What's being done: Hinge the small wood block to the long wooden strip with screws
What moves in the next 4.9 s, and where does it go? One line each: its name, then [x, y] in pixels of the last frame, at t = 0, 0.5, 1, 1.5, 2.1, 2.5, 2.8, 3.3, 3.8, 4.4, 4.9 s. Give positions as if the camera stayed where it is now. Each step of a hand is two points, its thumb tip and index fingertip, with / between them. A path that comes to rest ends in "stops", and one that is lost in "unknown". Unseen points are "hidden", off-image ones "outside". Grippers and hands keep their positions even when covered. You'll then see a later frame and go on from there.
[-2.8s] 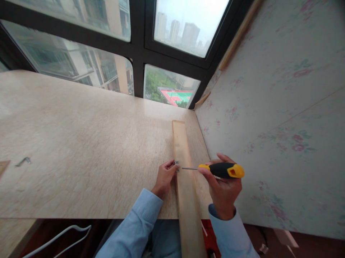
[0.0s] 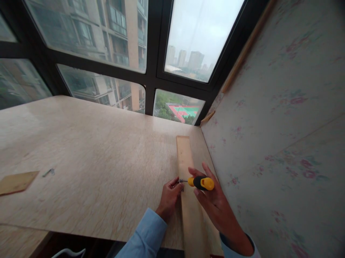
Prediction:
yellow and black screwdriver: [198, 183] [198, 184] [197, 187] [219, 180] [214, 184] [213, 186] [211, 183] stops
long wooden strip: [190, 197] [190, 197] [190, 197] [190, 197] [190, 197] [190, 197] [190, 197] [191, 208] [192, 208] [200, 209] [201, 210]
small metal hinge: [181, 182] [181, 182] [180, 183] [180, 184] [180, 182] [181, 181] [181, 182] [181, 182] [183, 182] [187, 184] [188, 185]
right hand: [197, 187]/[202, 164] [190, 186]/[196, 165] [187, 186]/[194, 169] [210, 181]/[227, 162] [207, 174]/[208, 172] [207, 181]/[209, 180] [207, 181]/[209, 180] [185, 182]/[186, 178] [184, 183]/[187, 178] [190, 184]/[194, 179] [190, 184]/[194, 178]

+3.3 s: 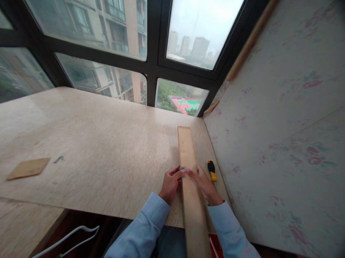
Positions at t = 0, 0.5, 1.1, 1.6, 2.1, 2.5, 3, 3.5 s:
long wooden strip: [192, 190] [193, 190] [200, 192] [201, 193] [199, 195] [199, 198] stops
small metal hinge: [182, 169] [184, 169] [188, 172] stops
left hand: [185, 170]/[186, 166] [187, 170]/[189, 166] [191, 173]/[190, 169] [189, 173]/[186, 166] [189, 175]/[187, 167] [190, 175]/[189, 168] [191, 175]/[189, 169] [185, 173]/[188, 169]
right hand: [186, 169]/[188, 166] [185, 170]/[189, 166] [191, 171]/[195, 167] [191, 171]/[195, 166] [191, 171]/[196, 167] [191, 171]/[195, 168] [194, 172]/[198, 168] [187, 176]/[185, 165]

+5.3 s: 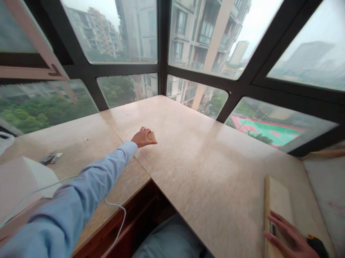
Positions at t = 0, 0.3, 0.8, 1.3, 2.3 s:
small thin wood block: [151, 136] [202, 155] [262, 212] [267, 215] [273, 219]
left hand: [158, 143]/[151, 133] [203, 163]/[196, 151] [255, 210]/[250, 195] [261, 208]/[248, 196] [271, 215]/[256, 203]
right hand: [268, 232]/[267, 218] [267, 229]/[266, 215] [265, 228]/[266, 212] stops

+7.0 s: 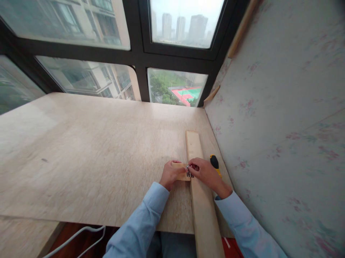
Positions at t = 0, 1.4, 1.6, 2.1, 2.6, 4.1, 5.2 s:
yellow and black screwdriver: [216, 165] [216, 168] [216, 167] [231, 161] [214, 158] [209, 153] [203, 151]
right hand: [189, 168]/[188, 169] [212, 168]/[215, 163] [214, 170]/[214, 166] [229, 165]/[229, 155] [212, 161]/[212, 155] [201, 157]/[211, 149] [201, 153]/[199, 145]

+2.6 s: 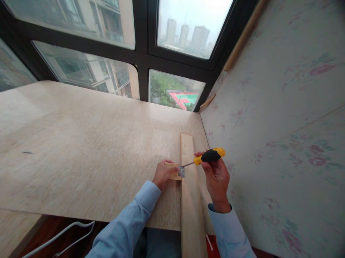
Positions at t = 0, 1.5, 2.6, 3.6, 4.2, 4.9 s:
yellow and black screwdriver: [205, 158] [201, 154] [196, 151] [197, 154] [196, 152] [193, 154]
right hand: [203, 161]/[204, 156] [193, 157]/[203, 151] [194, 154]/[192, 147] [189, 154]/[198, 145] [188, 154]/[191, 150] [186, 156]/[187, 151]

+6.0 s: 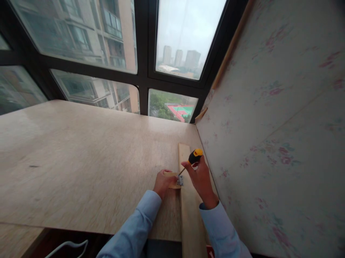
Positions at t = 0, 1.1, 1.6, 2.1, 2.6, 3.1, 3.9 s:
right hand: [183, 161]/[191, 159] [187, 163]/[193, 155] [185, 166]/[194, 150] [187, 165]/[191, 155] [190, 162]/[194, 151] [187, 163]/[192, 150] [184, 161]/[189, 156]

